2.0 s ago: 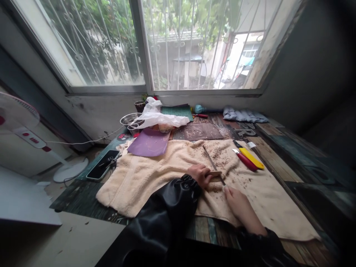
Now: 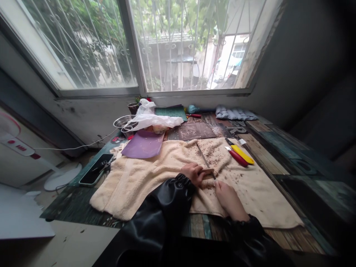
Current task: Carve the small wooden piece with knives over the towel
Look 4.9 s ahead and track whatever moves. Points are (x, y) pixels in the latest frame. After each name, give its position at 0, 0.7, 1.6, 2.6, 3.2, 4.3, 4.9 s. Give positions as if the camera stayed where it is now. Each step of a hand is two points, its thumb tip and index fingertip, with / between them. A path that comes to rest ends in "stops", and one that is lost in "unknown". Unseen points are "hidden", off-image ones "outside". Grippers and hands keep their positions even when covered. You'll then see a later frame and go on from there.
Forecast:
long thin metal saw blade: (209, 168) (213, 175) (213, 176) (217, 173) (216, 172) (216, 169) (218, 168)
left hand: (206, 173)/(202, 172) (206, 173)/(202, 171) (202, 164)/(201, 167) (202, 167)/(199, 161) (203, 166)/(203, 167) (203, 168)/(202, 175) (204, 170)/(205, 170)
right hand: (216, 182)/(215, 189) (218, 187)/(216, 195) (220, 190)/(218, 200) (223, 188)/(223, 199) (222, 189)/(222, 200) (224, 191)/(223, 198) (226, 190)/(225, 196)

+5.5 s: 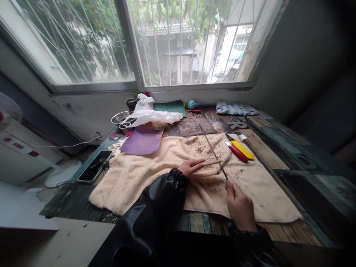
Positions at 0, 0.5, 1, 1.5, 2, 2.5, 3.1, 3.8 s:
small flat wooden piece: (209, 164) (209, 165) (209, 163) (207, 164) (209, 163) (209, 162) (196, 154) (198, 156)
long thin metal saw blade: (219, 162) (218, 163) (219, 162) (217, 161) (218, 160) (218, 159) (228, 157) (228, 169)
left hand: (203, 165)/(205, 164) (200, 162)/(202, 178) (203, 166)/(202, 157) (201, 162)/(203, 174) (201, 162)/(204, 172) (201, 162)/(202, 174) (191, 153)/(195, 162) (200, 164)/(195, 157)
right hand: (226, 186)/(225, 190) (224, 185)/(222, 188) (228, 184)/(228, 187) (225, 184)/(224, 186) (226, 183)/(224, 186) (225, 183)/(223, 185) (236, 179)/(234, 183) (243, 160)/(244, 161)

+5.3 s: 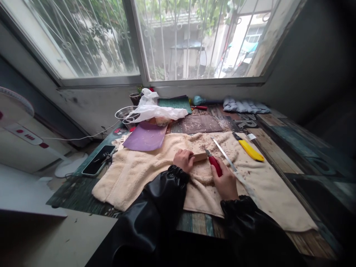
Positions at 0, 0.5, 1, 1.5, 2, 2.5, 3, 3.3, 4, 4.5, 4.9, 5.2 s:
red utility knife: (215, 164) (214, 165) (216, 167) (217, 166) (214, 167) (211, 168) (212, 170) stops
left hand: (194, 157)/(194, 155) (194, 158)/(193, 156) (198, 163)/(196, 159) (198, 158)/(195, 155) (202, 157)/(195, 154) (207, 162)/(203, 159) (209, 162)/(205, 161) (209, 162)/(206, 161) (211, 164)/(206, 164) stops
right hand: (213, 167)/(215, 157) (213, 168)/(215, 158) (214, 170)/(215, 159) (219, 168)/(216, 163) (214, 169)/(213, 165) (210, 171)/(207, 167) (209, 171)/(207, 164) stops

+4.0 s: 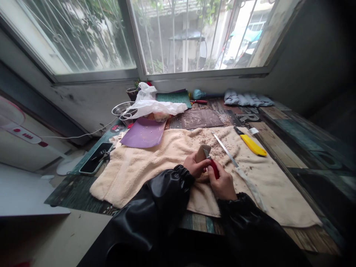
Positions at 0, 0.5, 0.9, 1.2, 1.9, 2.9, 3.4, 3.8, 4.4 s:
small flat wooden piece: (201, 154) (201, 155) (201, 155) (202, 156) (201, 156) (198, 156) (197, 159) (198, 164) (198, 164)
red utility knife: (214, 167) (214, 168) (214, 167) (215, 168) (215, 168) (218, 167) (216, 169) (219, 174) (217, 172)
left hand: (212, 161)/(206, 160) (212, 162)/(206, 160) (212, 161)/(207, 160) (212, 161)/(207, 161) (211, 161)/(207, 162) (207, 168)/(198, 158) (199, 169)/(197, 155) (204, 170)/(197, 163) (204, 171)/(196, 163)
right hand: (210, 168)/(209, 160) (210, 168)/(209, 160) (210, 167)/(209, 160) (210, 168)/(209, 161) (211, 169)/(210, 161) (210, 169)/(216, 162) (213, 170)/(214, 160) (216, 175)/(214, 167) (214, 172)/(212, 167)

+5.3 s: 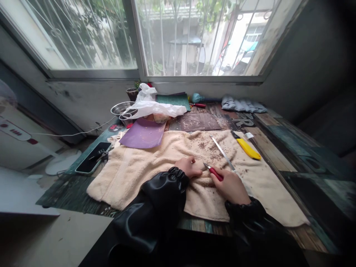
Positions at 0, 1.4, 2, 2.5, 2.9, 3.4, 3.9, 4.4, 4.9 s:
small flat wooden piece: (197, 165) (196, 154) (191, 152) (189, 152) (188, 152) (192, 157) stops
red utility knife: (216, 174) (220, 162) (220, 161) (217, 160) (223, 161) (234, 164) (217, 166) (213, 169) (209, 171)
left hand: (202, 173)/(194, 164) (200, 162)/(194, 148) (190, 149)/(186, 144) (186, 146)/(180, 146) (188, 148)/(181, 147) (191, 157)/(186, 154) (193, 160)/(193, 155) (191, 158)/(192, 153) (191, 158)/(192, 153)
right hand: (212, 174)/(210, 168) (219, 163)/(221, 159) (216, 162)/(222, 157) (215, 164)/(218, 156) (223, 163)/(226, 160) (233, 161)/(234, 162) (212, 166)/(215, 159) (208, 170)/(209, 160) (206, 172)/(206, 161)

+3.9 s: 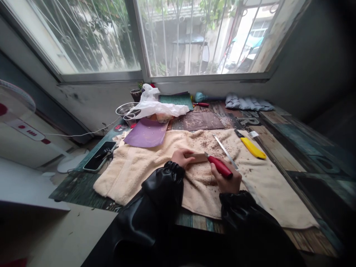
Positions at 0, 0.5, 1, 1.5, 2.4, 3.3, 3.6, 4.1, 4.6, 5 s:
red utility knife: (219, 165) (214, 168) (211, 169) (212, 170) (212, 170) (219, 168) (215, 168) (212, 169) (208, 169) (201, 166)
left hand: (195, 159)/(195, 154) (193, 157)/(195, 152) (193, 157)/(194, 152) (193, 157)/(194, 152) (193, 157)/(194, 152) (193, 157)/(193, 151) (193, 157)/(193, 151) (193, 156)/(193, 151) (191, 159)/(193, 149) (184, 156)/(185, 146)
right hand: (214, 165)/(217, 158) (210, 169)/(210, 159) (207, 171)/(207, 160) (207, 172)/(208, 161) (207, 172)/(209, 162) (214, 168)/(217, 159) (209, 168)/(212, 160) (208, 170)/(210, 160) (205, 170)/(206, 159) (197, 168)/(198, 157)

